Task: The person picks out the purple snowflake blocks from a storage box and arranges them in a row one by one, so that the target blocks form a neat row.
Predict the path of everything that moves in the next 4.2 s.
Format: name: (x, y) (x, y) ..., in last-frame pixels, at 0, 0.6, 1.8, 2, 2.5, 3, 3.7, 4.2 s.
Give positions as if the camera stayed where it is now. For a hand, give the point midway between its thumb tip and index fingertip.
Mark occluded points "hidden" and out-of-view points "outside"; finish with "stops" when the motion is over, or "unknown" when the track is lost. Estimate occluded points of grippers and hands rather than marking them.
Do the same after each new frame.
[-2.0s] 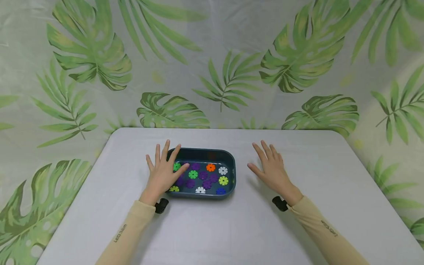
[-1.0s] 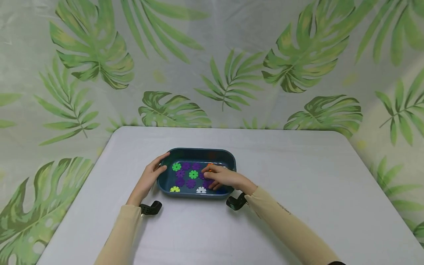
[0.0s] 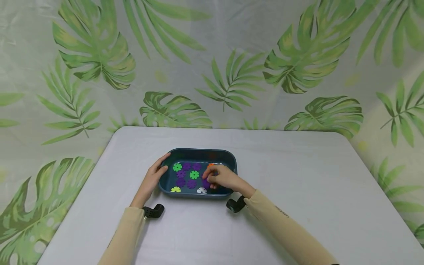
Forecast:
purple snowflake block: (207, 183) (245, 166) (246, 174) stops
purple snowflake block: (205, 176) (205, 176) (205, 176) (205, 176) (204, 178) (207, 174) (258, 173) (259, 176)
right hand: (209, 178) (249, 163) (213, 167) (207, 171) (206, 176) (210, 169) (261, 168) (256, 162)

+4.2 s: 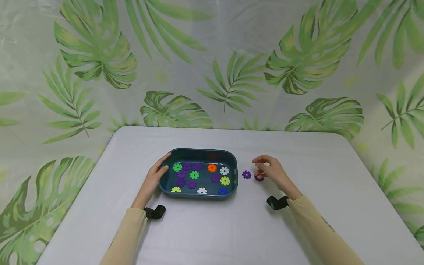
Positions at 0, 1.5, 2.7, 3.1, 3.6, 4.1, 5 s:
purple snowflake block: (216, 178) (212, 182) (268, 172) (271, 177) stops
right hand: (257, 163) (212, 177) (271, 168) (275, 171) (232, 161) (195, 177) (193, 180)

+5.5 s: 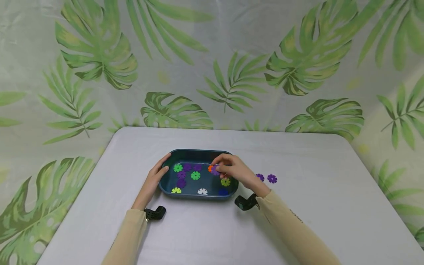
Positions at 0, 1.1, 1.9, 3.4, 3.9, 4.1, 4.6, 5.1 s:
purple snowflake block: (216, 170) (284, 179) stops
purple snowflake block: (182, 183) (182, 183) (182, 183) (186, 185) (220, 170) (245, 169) (292, 179) (295, 182)
right hand: (218, 166) (283, 170) (194, 175) (188, 181) (223, 166) (247, 164) (294, 174) (293, 171)

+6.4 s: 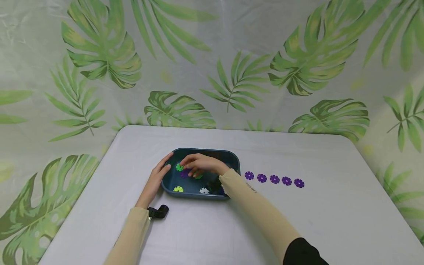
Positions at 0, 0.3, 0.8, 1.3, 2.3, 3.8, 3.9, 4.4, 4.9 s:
purple snowflake block: (184, 174) (184, 174) (184, 178) (186, 175) (291, 169) (312, 185) stops
right hand: (186, 165) (185, 170) (185, 175) (186, 174) (291, 165) (219, 153) (211, 155) (201, 164) (203, 170)

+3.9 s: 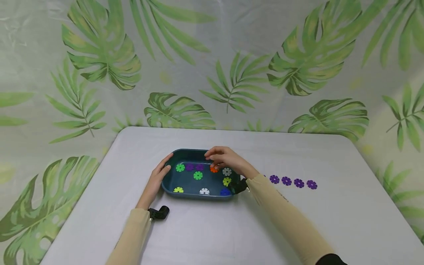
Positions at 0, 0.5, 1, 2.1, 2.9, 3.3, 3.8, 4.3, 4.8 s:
purple snowflake block: (200, 167) (200, 167) (201, 171) (241, 158) (323, 185) (325, 186) stops
right hand: (211, 156) (201, 165) (203, 171) (242, 154) (325, 180) (325, 177) (262, 156) (202, 157) (189, 164)

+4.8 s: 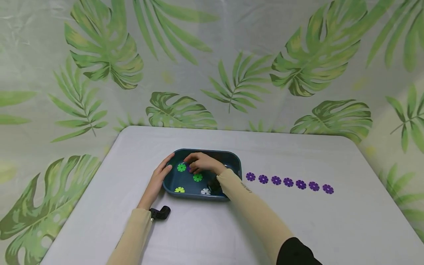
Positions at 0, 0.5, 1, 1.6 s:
purple snowflake block: (191, 169) (192, 170) (195, 166) (252, 160)
right hand: (191, 164) (191, 169) (193, 166) (252, 155)

